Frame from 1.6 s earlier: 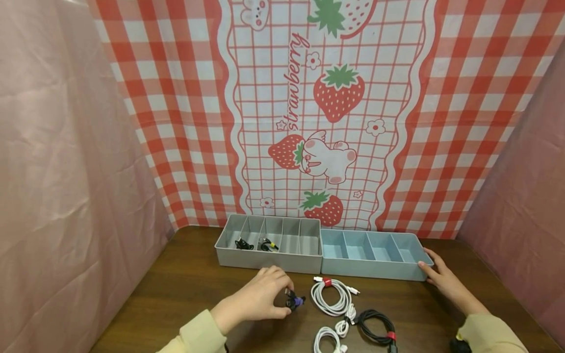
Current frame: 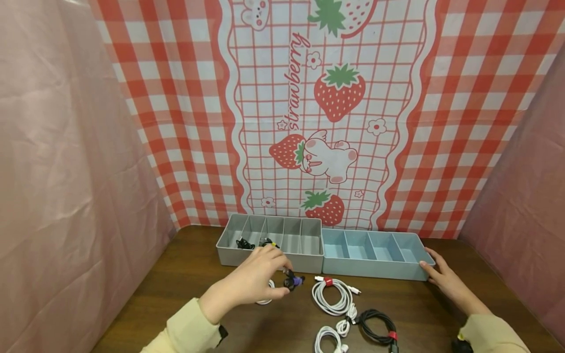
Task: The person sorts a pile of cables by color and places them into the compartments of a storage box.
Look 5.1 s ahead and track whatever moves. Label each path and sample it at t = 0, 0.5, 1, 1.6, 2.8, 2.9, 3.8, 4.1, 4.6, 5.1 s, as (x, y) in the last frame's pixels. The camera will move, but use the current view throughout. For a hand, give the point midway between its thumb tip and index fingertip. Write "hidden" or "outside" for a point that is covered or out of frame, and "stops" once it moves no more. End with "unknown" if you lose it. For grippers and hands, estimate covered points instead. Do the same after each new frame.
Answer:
small black cable with purple tie: (293, 280) (292, 269) (291, 259) (291, 249) (288, 236) (287, 235) (282, 233) (282, 236) (285, 240) (283, 243)
left hand: (295, 280) (293, 269) (292, 258) (293, 250) (291, 236) (290, 235) (286, 233) (286, 234) (289, 239) (289, 242)

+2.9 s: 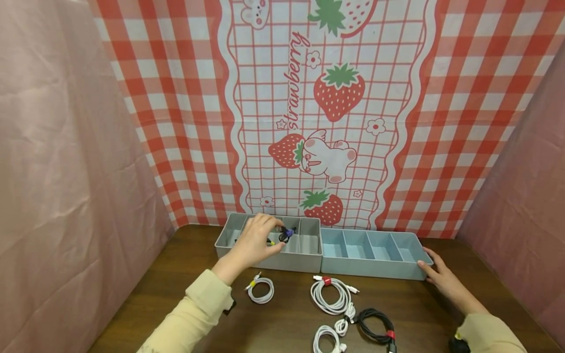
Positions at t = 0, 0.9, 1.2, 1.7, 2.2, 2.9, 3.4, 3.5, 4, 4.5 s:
small black cable with purple tie: (286, 234) (281, 233) (281, 235) (283, 239) (281, 242) (284, 242) (284, 243) (283, 243) (283, 244) (288, 251)

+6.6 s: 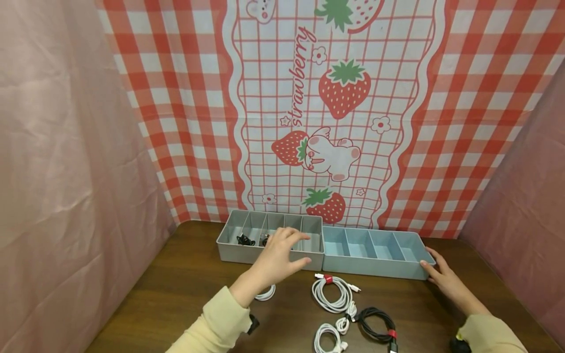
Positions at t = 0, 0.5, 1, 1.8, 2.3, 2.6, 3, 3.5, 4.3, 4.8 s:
left hand: (316, 248) (327, 255) (344, 270) (360, 290) (363, 298) (365, 306) (369, 314) (374, 322) (372, 333) (368, 335)

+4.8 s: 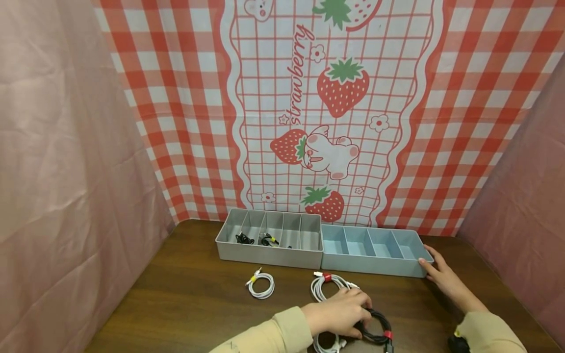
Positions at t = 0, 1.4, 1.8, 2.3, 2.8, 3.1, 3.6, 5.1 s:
coiled black cable with red tie: (373, 327) (371, 328) (367, 328) (363, 326) (360, 319) (356, 312) (351, 301) (334, 264)
left hand: (367, 332) (373, 320) (372, 318) (369, 317) (365, 310) (361, 303) (355, 294) (339, 253)

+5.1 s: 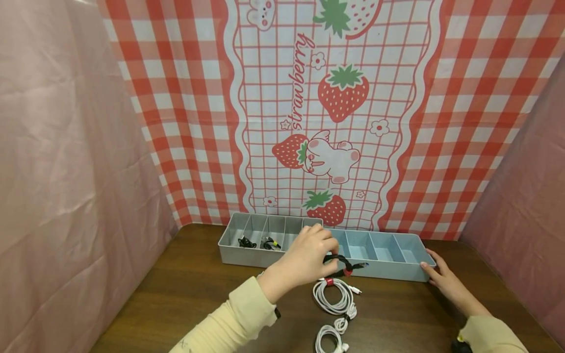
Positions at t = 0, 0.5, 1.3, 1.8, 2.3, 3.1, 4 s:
coiled black cable with red tie: (335, 266) (327, 252) (317, 239) (314, 236) (314, 236) (313, 236) (312, 241)
left hand: (340, 256) (332, 243) (322, 230) (319, 227) (319, 229) (318, 230) (313, 234)

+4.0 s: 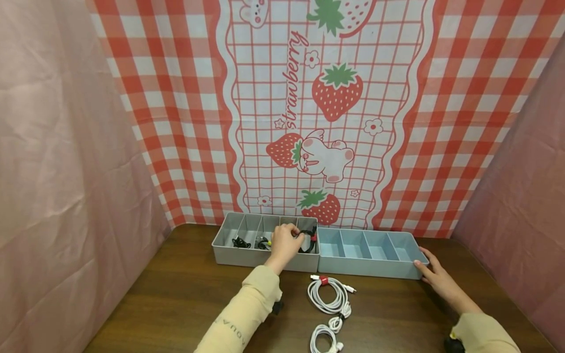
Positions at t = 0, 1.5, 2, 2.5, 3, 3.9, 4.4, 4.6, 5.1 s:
left hand: (307, 234) (310, 237) (309, 240) (308, 238) (304, 236) (296, 232) (287, 230) (281, 229) (264, 229)

